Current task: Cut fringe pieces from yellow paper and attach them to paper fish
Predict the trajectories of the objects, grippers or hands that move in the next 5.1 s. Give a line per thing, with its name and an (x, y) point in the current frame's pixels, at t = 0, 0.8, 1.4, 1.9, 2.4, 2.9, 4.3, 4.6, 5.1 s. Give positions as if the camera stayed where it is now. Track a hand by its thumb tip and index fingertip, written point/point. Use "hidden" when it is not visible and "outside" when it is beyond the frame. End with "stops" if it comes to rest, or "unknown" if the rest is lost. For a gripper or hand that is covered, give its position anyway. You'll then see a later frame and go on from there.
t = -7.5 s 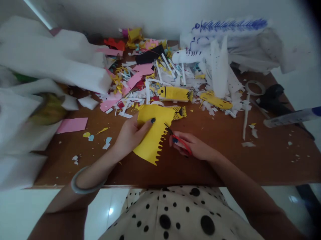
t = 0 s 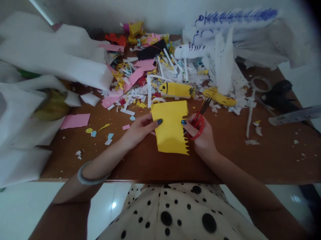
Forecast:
yellow paper sheet with fringed edge: (171, 127) (154, 138) (152, 132) (150, 127) stops
red-handled scissors: (199, 118) (190, 124) (187, 132) (183, 140) stops
left hand: (162, 122)/(164, 119) (162, 129)/(162, 124) unknown
right hand: (182, 122)/(190, 122) (174, 131)/(184, 126) (179, 135)/(182, 140) (174, 144)/(180, 147) (174, 145)/(180, 147) (174, 146)/(181, 147) (174, 145)/(182, 147) (174, 144)/(181, 147) (175, 141)/(182, 148)

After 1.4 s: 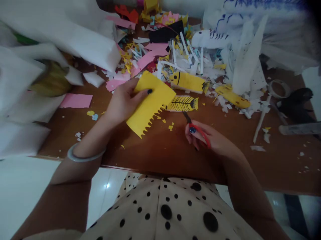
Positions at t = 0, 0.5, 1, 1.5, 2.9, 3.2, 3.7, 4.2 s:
red-handled scissors: (195, 129) (189, 137) stops
right hand: (186, 131)/(188, 136) (180, 139)/(184, 142) (180, 140)/(185, 143) (179, 141)/(186, 143) (180, 141)/(187, 143) (180, 140)/(186, 143) (181, 136)/(187, 144) (181, 136)/(185, 144)

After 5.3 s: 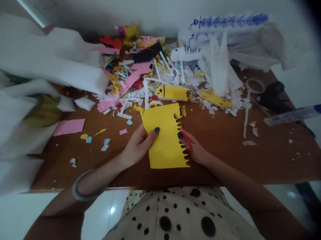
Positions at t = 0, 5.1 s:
yellow paper sheet with fringed edge: (165, 137) (177, 159)
red-handled scissors: (185, 138) (172, 137)
left hand: (160, 130)/(161, 123) (157, 144)/(141, 156)
right hand: (172, 139)/(168, 133) (169, 147)/(167, 146)

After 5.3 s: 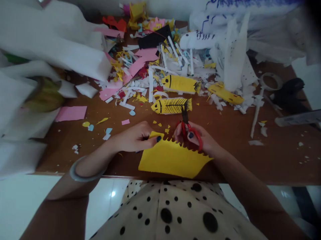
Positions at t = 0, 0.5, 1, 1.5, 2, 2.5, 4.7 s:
yellow paper sheet with fringed edge: (173, 159) (174, 130) (153, 140) (144, 143) (146, 145) (147, 145) (147, 147)
red-handled scissors: (188, 129) (200, 118) (187, 125) (190, 143) (188, 143) (188, 143) (184, 141)
left hand: (161, 142)/(141, 143) (163, 124)/(163, 121) (163, 119)/(160, 115) (160, 123)/(159, 118) (162, 124)/(160, 122) (162, 123)/(159, 122) (159, 124)/(157, 119)
right hand: (183, 138)/(179, 137) (182, 123)/(191, 122) (177, 130)/(180, 132) (184, 145)/(188, 152) (181, 144)/(185, 150) (180, 145)/(183, 149) (177, 144)/(184, 150)

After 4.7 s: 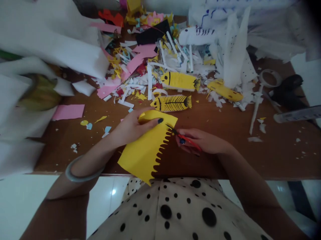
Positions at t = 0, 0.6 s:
yellow paper sheet with fringed edge: (147, 145) (158, 144)
right hand: (177, 142)/(184, 148) (173, 138)/(165, 134)

